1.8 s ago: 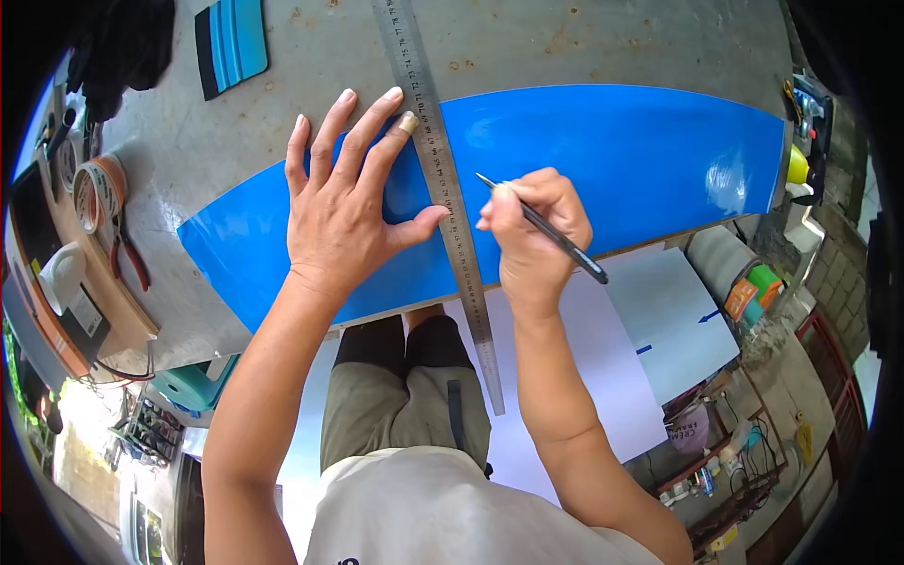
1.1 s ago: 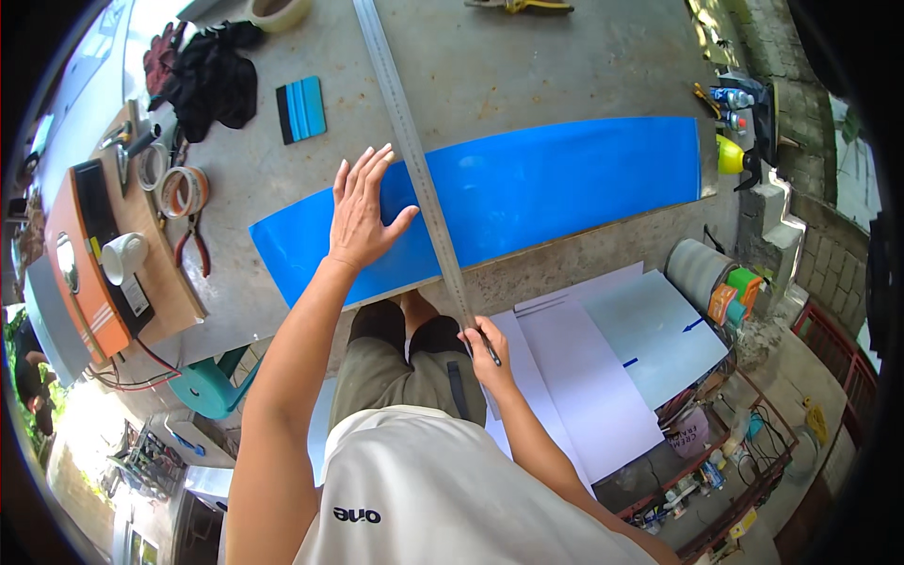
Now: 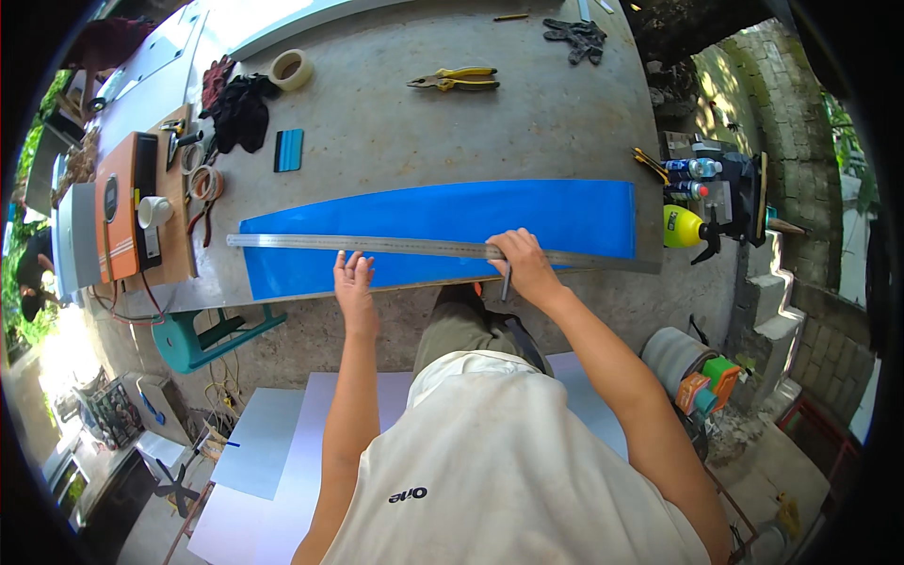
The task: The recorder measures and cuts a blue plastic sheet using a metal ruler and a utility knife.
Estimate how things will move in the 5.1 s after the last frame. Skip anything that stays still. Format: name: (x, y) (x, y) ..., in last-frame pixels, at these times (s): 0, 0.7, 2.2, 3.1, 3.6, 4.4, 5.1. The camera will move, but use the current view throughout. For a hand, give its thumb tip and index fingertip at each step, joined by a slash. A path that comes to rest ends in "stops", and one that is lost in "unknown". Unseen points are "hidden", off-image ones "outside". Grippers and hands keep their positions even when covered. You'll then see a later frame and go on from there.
long metal ruler: (424, 247) (441, 208) (482, 205) (481, 204) (479, 204) (468, 207) (419, 212)
black pen: (506, 281) (545, 183) (549, 143) stops
yellow and black utility knife: (651, 164) (651, 164) (628, 188) (636, 189) (636, 187) (634, 187) (646, 192)
left hand: (361, 260)/(343, 251) (359, 299)/(336, 293) (504, 239)/(460, 209) (503, 239)/(459, 209) (506, 237)/(459, 208) (506, 237)/(459, 208) (359, 222)/(327, 214)
right hand: (495, 263)/(491, 244) (545, 172)/(541, 163) (616, 205)/(618, 191) (624, 204)/(627, 192) (622, 203)/(628, 192) (622, 202)/(627, 191) (638, 204)/(646, 197)

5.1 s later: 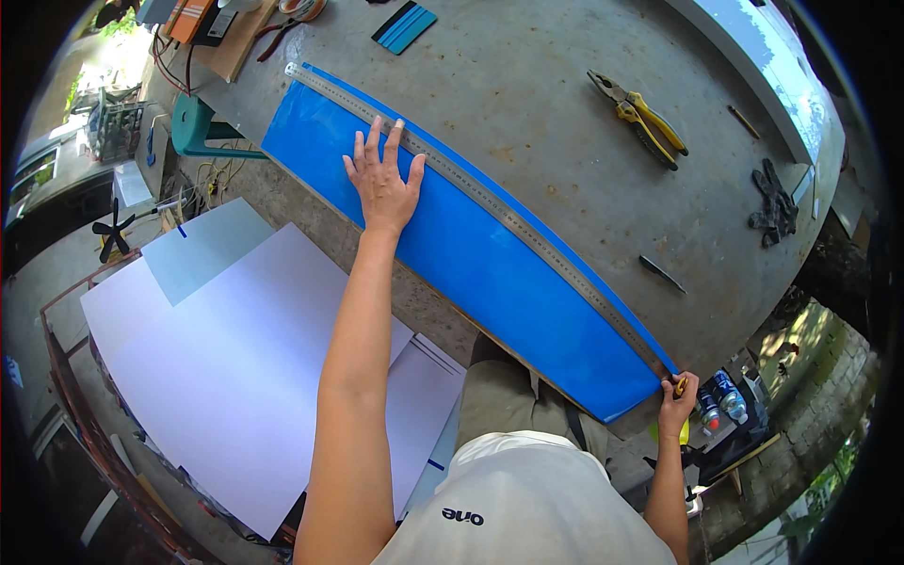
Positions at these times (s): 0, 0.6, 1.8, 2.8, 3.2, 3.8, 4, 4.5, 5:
long metal ruler: (487, 201) (485, 201) (485, 204) (535, 253) (552, 267) (529, 254) (528, 251) (501, 220) (493, 212)
left hand: (423, 157)/(398, 123) (418, 156)/(400, 126) (416, 155)/(403, 127) (384, 142)/(374, 114) (384, 139)/(371, 110) unknown

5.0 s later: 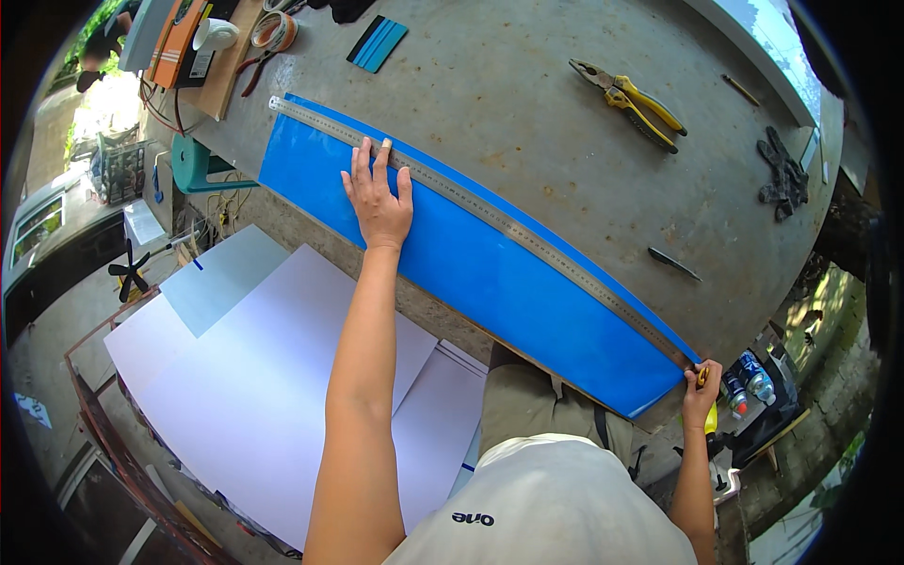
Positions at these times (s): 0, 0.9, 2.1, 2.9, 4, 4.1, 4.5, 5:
long metal ruler: (494, 218) (412, 166) (336, 124) (335, 121) (401, 152) (402, 156) (403, 160) (467, 191)
yellow and black utility knife: (702, 376) (539, 211) (320, 107) (311, 106) (409, 150) (404, 149) (396, 148) (508, 212)
left hand: (406, 169)/(386, 142) (392, 160)/(350, 138) (357, 141)/(309, 113) (357, 139)/(306, 111) (362, 134)/(307, 113) (362, 139)/(308, 122) (439, 179)/(370, 144) (436, 176)/(371, 145)
right hand: (689, 370)/(698, 372) (522, 235)/(533, 184) (347, 132)/(318, 97) (339, 126)/(310, 97) (448, 184)/(410, 142) (444, 183)/(406, 141) (438, 178)/(404, 139) (550, 253)/(513, 203)

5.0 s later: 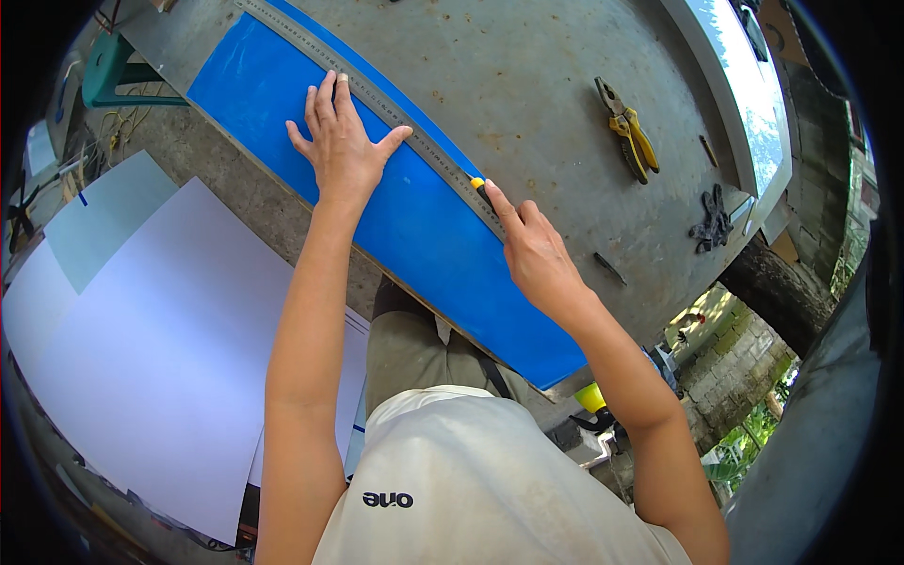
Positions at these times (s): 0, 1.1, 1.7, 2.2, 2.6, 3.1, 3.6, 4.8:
long metal ruler: (438, 158) (481, 208) (490, 228) (499, 242) (484, 236) (493, 248) hidden hidden
yellow and black utility knife: (483, 192) (548, 273) (569, 304) (578, 320) (578, 322) (590, 340) (591, 342) (604, 362)
left hand: (405, 133)/(344, 79) (496, 230)/(454, 184) (520, 265)/(480, 216) (544, 338)/(556, 314) (542, 361)/(564, 335) (536, 361)/(567, 335) unknown
right hand: (516, 241)/(492, 186) (567, 312)/(558, 270) (585, 336)/(577, 302) (591, 350)/(585, 320) (588, 351)/(587, 322) (604, 366)/(597, 340) (604, 369)/(598, 342) (612, 383)/(611, 360)

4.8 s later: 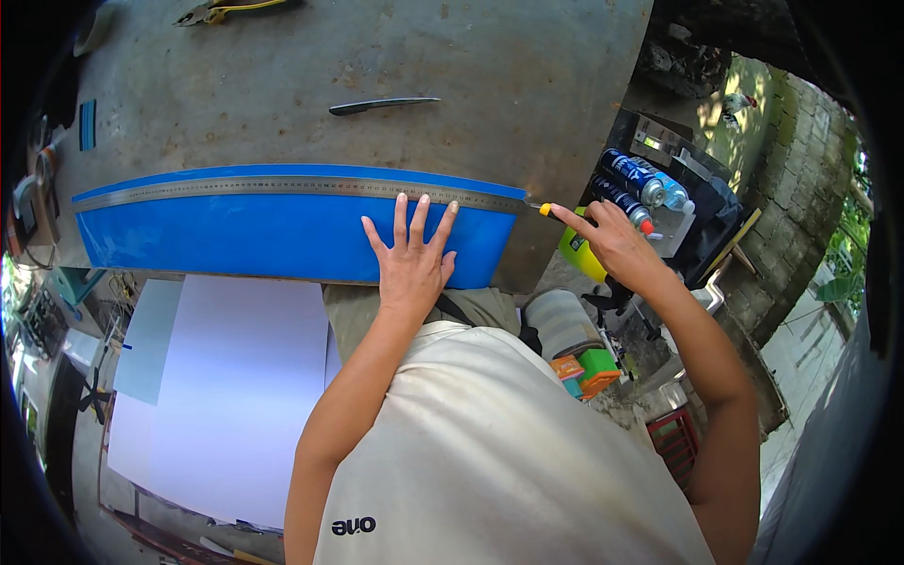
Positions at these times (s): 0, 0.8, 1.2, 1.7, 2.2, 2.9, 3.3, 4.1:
long metal ruler: hidden (311, 182) (325, 186) (327, 191) (326, 191) (260, 185) (243, 181) (245, 175)
yellow and black utility knife: (554, 213) (537, 200) (536, 207) (533, 211) (533, 213) (551, 213) (556, 207) (564, 205)
right hand: (591, 237)/(555, 206) (524, 217)/(539, 201) (522, 215)/(537, 203) (520, 222)/(533, 209) (519, 223)/(533, 211) (535, 220)/(549, 215) (541, 216)/(555, 211) (548, 214)/(562, 207)

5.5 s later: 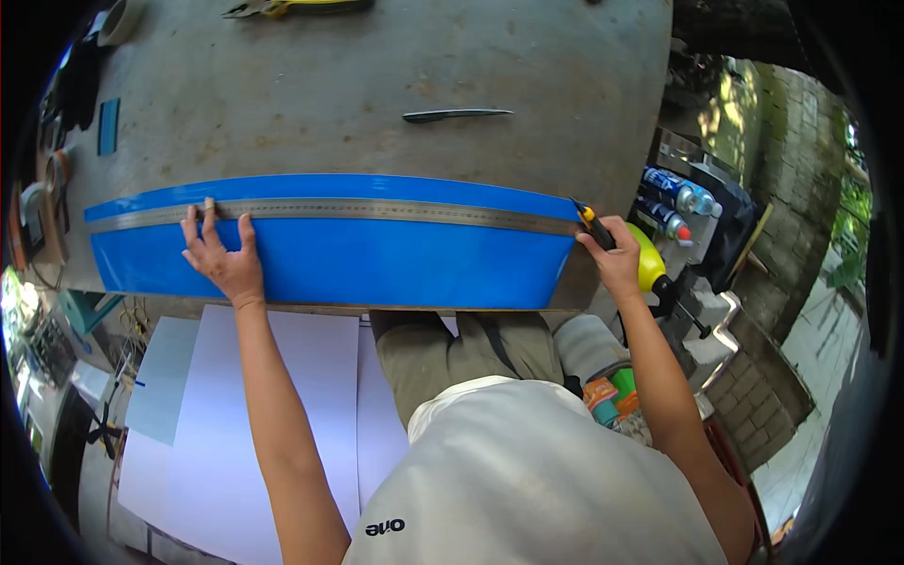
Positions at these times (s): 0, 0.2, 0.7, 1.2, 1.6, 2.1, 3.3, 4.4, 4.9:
long metal ruler: (325, 208) (359, 204) (366, 205) (365, 204) (360, 204) (327, 207) (323, 206) (296, 194) (290, 189)

